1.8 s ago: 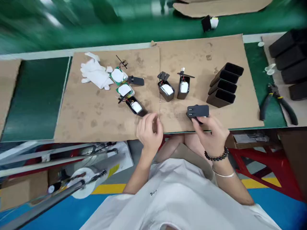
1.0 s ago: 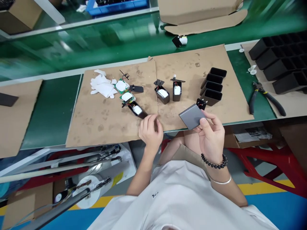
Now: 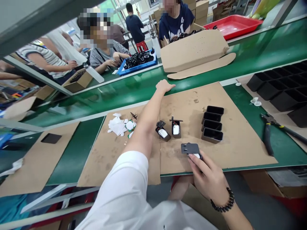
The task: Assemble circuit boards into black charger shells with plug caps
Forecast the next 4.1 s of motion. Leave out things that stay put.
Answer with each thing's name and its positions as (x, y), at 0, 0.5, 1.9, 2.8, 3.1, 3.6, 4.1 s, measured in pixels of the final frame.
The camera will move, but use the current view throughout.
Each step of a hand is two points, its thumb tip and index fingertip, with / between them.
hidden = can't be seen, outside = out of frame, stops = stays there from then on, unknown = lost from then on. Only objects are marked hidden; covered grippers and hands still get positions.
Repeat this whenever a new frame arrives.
black charger with plug cap: (190, 151) (202, 158) (162, 183) (187, 154) (189, 154) (158, 136) (159, 126)
circuit board with white pad and plug cap: (174, 96) (179, 93) (176, 104) stops
right hand: (194, 161)/(188, 153) (197, 162)/(194, 157) (190, 175)/(173, 171) (195, 160)/(192, 155) (190, 158)/(193, 154) (177, 132)/(172, 128) (193, 123)/(173, 121)

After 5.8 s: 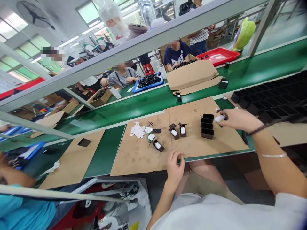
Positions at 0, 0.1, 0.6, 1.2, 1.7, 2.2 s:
circuit board with white pad and plug cap: (220, 118) (227, 133) (227, 134) (223, 128) (226, 132) (231, 136)
black charger shell: (207, 134) (207, 134) (205, 135) (204, 140) (205, 143) (205, 146)
left hand: (179, 156)/(182, 154) (196, 153)/(194, 144) (204, 140)/(203, 137) (208, 145)/(200, 133) (211, 155)/(200, 133) (212, 154)/(202, 138)
right hand: (217, 120)/(217, 117) (228, 135)/(228, 130) (228, 139)/(223, 133) (218, 138)/(221, 132) (222, 135)/(223, 131) (235, 135)/(226, 128)

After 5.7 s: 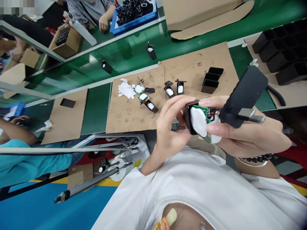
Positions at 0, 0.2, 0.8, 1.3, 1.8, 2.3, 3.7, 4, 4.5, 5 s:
circuit board with white pad and plug cap: hidden hidden (190, 104) (198, 102) (194, 100) hidden hidden hidden hidden hidden
black charger shell: hidden hidden (187, 105) (192, 97) (188, 93) (186, 93) (186, 25) (184, 35) (159, 25) (159, 25)
left hand: (197, 120)/(194, 101) (198, 119)/(194, 102) (189, 111)/(186, 101) (176, 112)/(175, 104) (169, 112)/(170, 110) (169, 112)/(170, 111) (163, 111)/(165, 106) (163, 112)/(166, 107) (164, 113)/(169, 112) (165, 112)/(168, 112)

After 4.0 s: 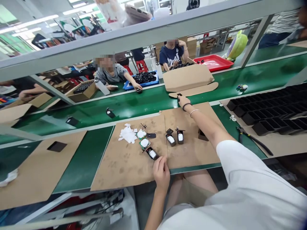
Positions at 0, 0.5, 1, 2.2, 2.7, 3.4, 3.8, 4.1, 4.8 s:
black charger shell: (180, 100) (114, 133) stops
circuit board with white pad and plug cap: (242, 88) (242, 88) (242, 88) (218, 92) (230, 139) (241, 142) (217, 162) (223, 162) (220, 170)
black charger shell: (202, 136) (202, 136) (202, 136) (202, 136) (202, 136) (198, 146) (191, 156) (192, 157) (194, 158)
left hand: (164, 161)/(167, 156) (165, 162)/(169, 160) (165, 160)/(168, 160) (164, 161)/(169, 160) (186, 158)/(185, 152) (201, 151)/(195, 139) (196, 163)/(188, 149) (202, 164)/(188, 144) (196, 166)/(195, 150)
right hand: (175, 102)/(177, 99) (182, 118)/(179, 112) (180, 146)/(181, 134) (211, 92)/(215, 88) (241, 131)/(237, 132) (243, 136)/(227, 137) (221, 157)/(209, 154) (230, 159)/(220, 155) (212, 179)/(225, 169)

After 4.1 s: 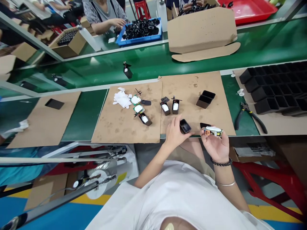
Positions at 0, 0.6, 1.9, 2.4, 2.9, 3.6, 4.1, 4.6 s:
circuit board with white pad and plug cap: (213, 131) (206, 134) (190, 149) (189, 150) (187, 152) (181, 126) (172, 121) (174, 144)
black charger shell: (185, 127) (185, 126) (178, 133) (177, 134) (175, 138) (177, 124) (176, 124) (165, 144)
left hand: (193, 133)/(183, 114) (186, 133)/(187, 119) (192, 148)/(192, 123) (191, 151)/(190, 125) (187, 155)/(187, 129) (186, 130)/(180, 117) (183, 132)/(180, 119) (170, 156)/(168, 137)
right hand: (222, 131)/(213, 127) (198, 145)/(213, 138) (194, 150)/(194, 146) (193, 148)/(191, 147) (192, 152)/(189, 153) (186, 128)/(181, 125) (179, 130)/(181, 119) (175, 152)/(185, 143)

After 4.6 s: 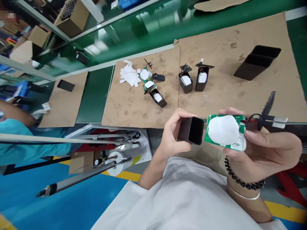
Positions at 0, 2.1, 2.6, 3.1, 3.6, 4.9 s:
circuit board with white pad and plug cap: (225, 131) hidden (250, 176) (241, 166) (226, 119) (239, 97)
black charger shell: (191, 130) (239, 182) (228, 169) (228, 165) (222, 121) (230, 98)
left hand: (201, 150)/(196, 120) (270, 209)/(258, 166) (258, 189)/(243, 152) (257, 194)/(239, 147) (232, 125)/(213, 109) (158, 112)/(159, 110)

